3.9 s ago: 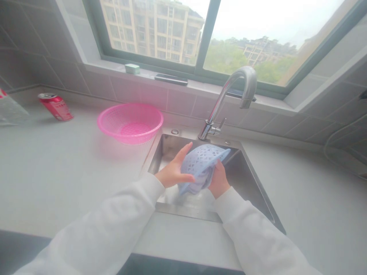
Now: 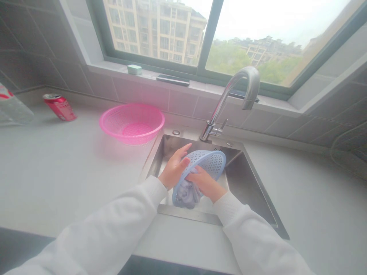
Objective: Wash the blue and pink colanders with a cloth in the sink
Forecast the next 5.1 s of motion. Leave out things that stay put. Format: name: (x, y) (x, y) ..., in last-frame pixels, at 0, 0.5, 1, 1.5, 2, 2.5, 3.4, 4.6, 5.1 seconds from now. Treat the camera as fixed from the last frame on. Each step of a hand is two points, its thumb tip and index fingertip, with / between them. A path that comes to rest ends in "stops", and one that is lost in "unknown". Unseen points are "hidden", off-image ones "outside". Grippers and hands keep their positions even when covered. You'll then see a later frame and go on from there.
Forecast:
blue plastic colander: (200, 173) (208, 163) (206, 167) (201, 166) (205, 169) (195, 177) (202, 163) (208, 167) (204, 176)
pale lavender cloth: (188, 193) (203, 181) (191, 192) (190, 192) (190, 186) (187, 191) (193, 183) (192, 176) (190, 191)
left hand: (190, 156)/(191, 145) (204, 186)/(199, 152) (198, 174)/(197, 149) (192, 163)/(190, 145) (192, 160)/(191, 147) (191, 157)/(195, 154) (189, 156)/(185, 143) (193, 159)/(193, 145) (189, 153)/(187, 147)
right hand: (184, 176)/(181, 169) (208, 156)/(199, 155) (189, 170)/(187, 164) (184, 191)/(182, 187) (184, 175)/(181, 166) (185, 173)/(183, 168) (187, 182)/(186, 178) (188, 167)/(188, 160) (185, 179)/(182, 174)

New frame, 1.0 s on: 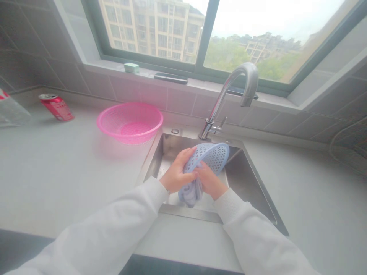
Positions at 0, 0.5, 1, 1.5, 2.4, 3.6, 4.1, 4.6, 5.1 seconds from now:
blue plastic colander: (205, 165) (200, 164) (204, 167) (195, 175) (201, 161) (207, 165) (204, 174) (203, 165) (203, 165)
pale lavender cloth: (191, 190) (190, 190) (190, 184) (186, 189) (192, 182) (192, 175) (190, 189) (188, 194) (191, 187)
left hand: (198, 172)/(196, 148) (191, 161)/(189, 143) (191, 158)/(190, 145) (190, 155)/(194, 153) (188, 155)/(185, 142) (192, 158)/(192, 143) (188, 151)/(187, 145) (203, 183)/(199, 150) unknown
right hand: (189, 169)/(187, 163) (184, 189)/(181, 185) (184, 173)/(180, 165) (185, 171)/(182, 166) (186, 180)/(185, 176) (187, 166)/(187, 158) (184, 178)/(182, 173) (211, 153)/(201, 152) (190, 179)/(185, 170)

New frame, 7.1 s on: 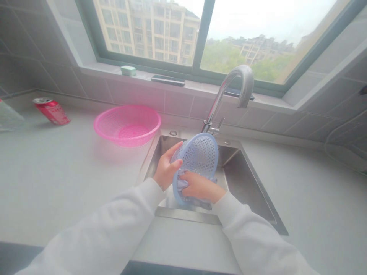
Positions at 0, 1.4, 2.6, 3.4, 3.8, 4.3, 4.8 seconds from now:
blue plastic colander: (196, 165) (195, 164) (200, 160) (205, 164) (200, 164) (200, 168) (206, 162)
pale lavender cloth: (189, 192) (189, 195) (190, 187) (190, 186) (188, 187) (185, 192) (197, 182)
left hand: (182, 158)/(182, 143) (187, 161)/(184, 147) (190, 161)/(187, 144) (197, 168)/(196, 151) (188, 157)/(185, 145) (192, 160)/(186, 149) (200, 179)/(197, 150)
right hand: (184, 192)/(181, 188) (185, 195)/(178, 189) (184, 184)/(181, 178) (189, 166)/(188, 160) (186, 186)/(186, 185) (179, 181)/(177, 170) (198, 162)/(194, 156)

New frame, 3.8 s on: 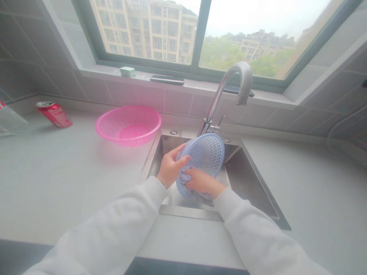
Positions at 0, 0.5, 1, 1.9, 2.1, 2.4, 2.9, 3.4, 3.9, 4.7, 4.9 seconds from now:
blue plastic colander: (201, 163) (202, 166) (207, 160) (197, 165) (202, 170) (201, 165) (204, 168) (201, 173) (197, 161) (202, 167) (201, 164)
pale lavender cloth: (190, 186) (187, 191) (199, 180) (191, 191) (192, 184) (191, 188) (195, 172) (189, 189) (199, 176) (197, 177) (194, 181)
left hand: (189, 155)/(186, 144) (193, 159)/(187, 147) (201, 177)/(198, 149) (186, 154)/(184, 144) (194, 162)/(193, 147) (189, 156)/(187, 144) (196, 164)/(193, 149) (194, 157)/(191, 147) (194, 173)/(190, 145) (199, 174)/(198, 152) (197, 170)/(195, 149)
right hand: (188, 185)/(188, 183) (181, 179)/(178, 168) (199, 160)/(195, 154) (189, 193)/(182, 186) (188, 174)/(184, 164) (184, 181)/(180, 171) (192, 164)/(188, 156) (186, 183)/(179, 174) (203, 157)/(200, 151) (199, 157)/(196, 153) (191, 161)/(189, 156)

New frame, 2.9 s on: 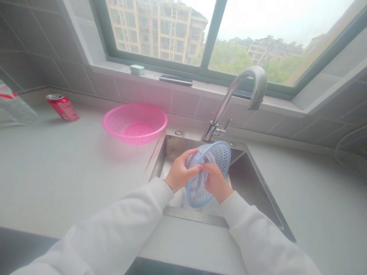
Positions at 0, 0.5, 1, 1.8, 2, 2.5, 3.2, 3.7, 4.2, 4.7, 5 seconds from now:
blue plastic colander: (208, 171) (205, 176) (202, 164) (206, 170) (206, 167) (207, 173) (210, 173) (203, 172) (207, 165) (208, 168) (214, 176)
pale lavender cloth: (200, 175) (192, 191) (203, 179) (201, 179) (197, 183) (202, 171) (205, 171) (189, 198) (208, 176) (196, 192) (207, 164)
left hand: (200, 166)/(198, 151) (199, 159)/(196, 149) (199, 176)/(195, 147) (203, 176)/(203, 154) (201, 172)/(200, 151) (202, 172)/(203, 155) (201, 174)/(203, 155) (207, 179)/(206, 164) (204, 191)/(200, 150) (200, 164)/(199, 148) (205, 166)/(204, 150)
right hand: (197, 166)/(193, 158) (188, 185)/(182, 175) (208, 160)/(205, 153) (203, 160)/(201, 156) (196, 163)/(193, 158) (205, 158)/(199, 157) (205, 160)/(201, 155) (185, 185)/(183, 177) (217, 159)/(209, 154) (190, 183)/(185, 171) (204, 158)/(202, 152)

